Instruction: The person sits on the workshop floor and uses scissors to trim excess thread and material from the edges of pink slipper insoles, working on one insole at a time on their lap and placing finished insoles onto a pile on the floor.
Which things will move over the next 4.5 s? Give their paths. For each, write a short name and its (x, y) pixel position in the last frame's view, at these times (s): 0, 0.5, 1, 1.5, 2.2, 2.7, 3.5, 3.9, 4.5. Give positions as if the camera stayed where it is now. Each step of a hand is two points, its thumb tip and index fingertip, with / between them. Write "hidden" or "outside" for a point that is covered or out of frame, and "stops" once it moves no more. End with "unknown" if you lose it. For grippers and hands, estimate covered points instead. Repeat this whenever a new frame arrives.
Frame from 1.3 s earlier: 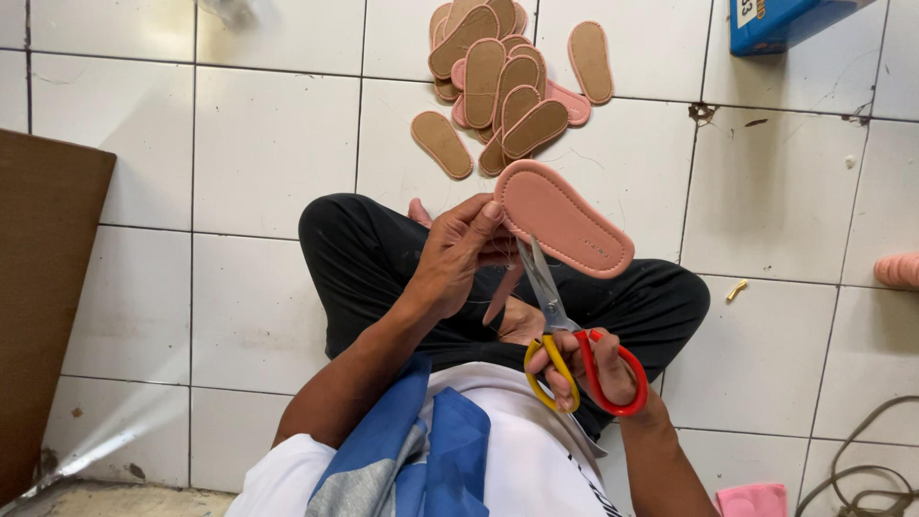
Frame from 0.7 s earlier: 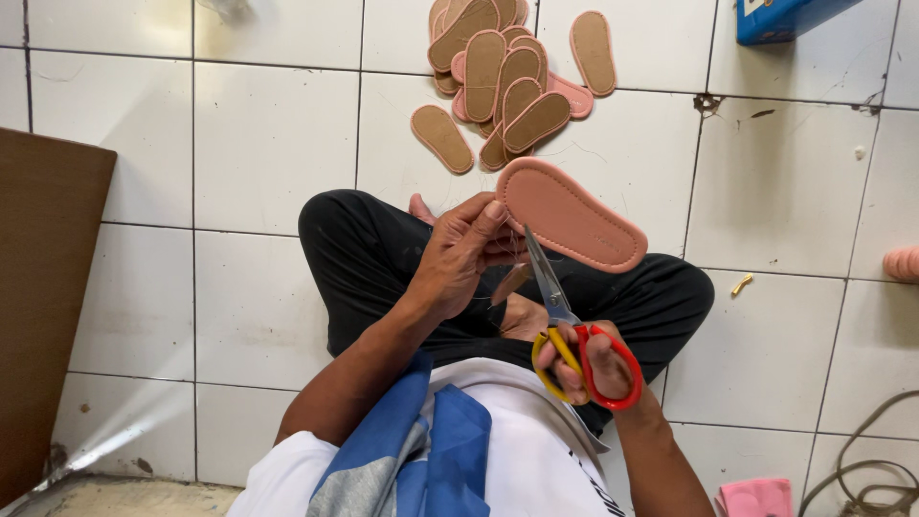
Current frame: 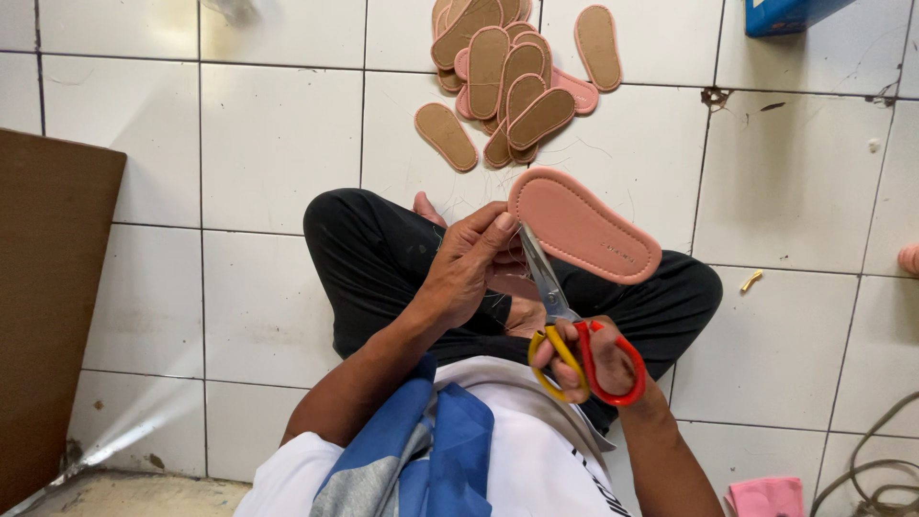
scissors with red and yellow handles: (560, 312) (691, 244) (593, 249) (591, 309) (558, 236) (596, 227) (571, 318) (569, 317) (561, 313)
pink insole with tan underside: (582, 225) (580, 239) (543, 262) (543, 256) (534, 90) stops
pink insole with tan underside: (514, 286) (525, 289) hidden hidden (488, 272) (547, 272) (551, 236) (556, 242) (569, 245)
left hand: (505, 211)/(534, 220) (525, 240)/(542, 233) (529, 262)/(524, 267) (528, 246)/(533, 253) (465, 215)/(479, 226) (505, 231)/(525, 233) (483, 204)/(510, 210) (488, 211)/(515, 217) (495, 219)/(525, 220)
right hand: (619, 334)/(571, 347) (630, 269)/(632, 256) (577, 281)/(560, 290) (642, 341)/(569, 344) (519, 274)/(529, 242) (559, 256)/(571, 235) (635, 340)/(563, 373) (631, 340)/(562, 373) (618, 328)/(569, 361)

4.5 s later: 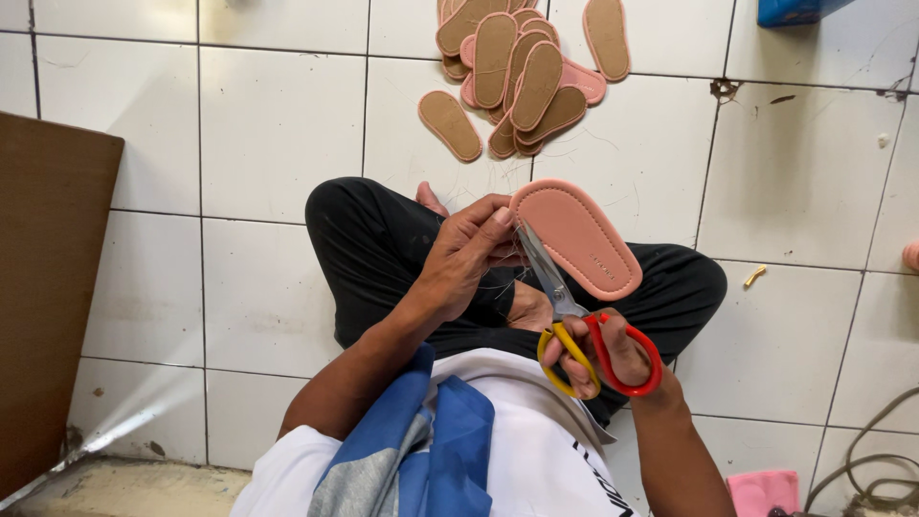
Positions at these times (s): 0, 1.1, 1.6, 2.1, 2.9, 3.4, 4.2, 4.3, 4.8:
scissors with red and yellow handles: (566, 306) (671, 242) (678, 244) (615, 291) (600, 313) (623, 322) (613, 313) (625, 287) (603, 287)
pink insole with tan underside: (576, 238) (593, 268) (582, 252) (548, 252) (544, 257) (538, 255) (541, 241) (545, 247) (540, 262)
left hand: (501, 211)/(531, 212) (524, 255)/(535, 259) (538, 249)/(544, 251) (519, 231)/(531, 232) (509, 236)/(523, 239) (501, 231)/(514, 236) (495, 224)/(513, 225) (501, 232)/(518, 234) (525, 235)/(517, 199)
right hand: (623, 322)/(573, 354) (638, 275)/(620, 276) (631, 277)/(616, 272) (609, 315)/(582, 301) (663, 335)/(579, 366) (684, 351)/(600, 373) (618, 340)/(588, 329) (595, 313)/(596, 288) (571, 303)/(573, 296)

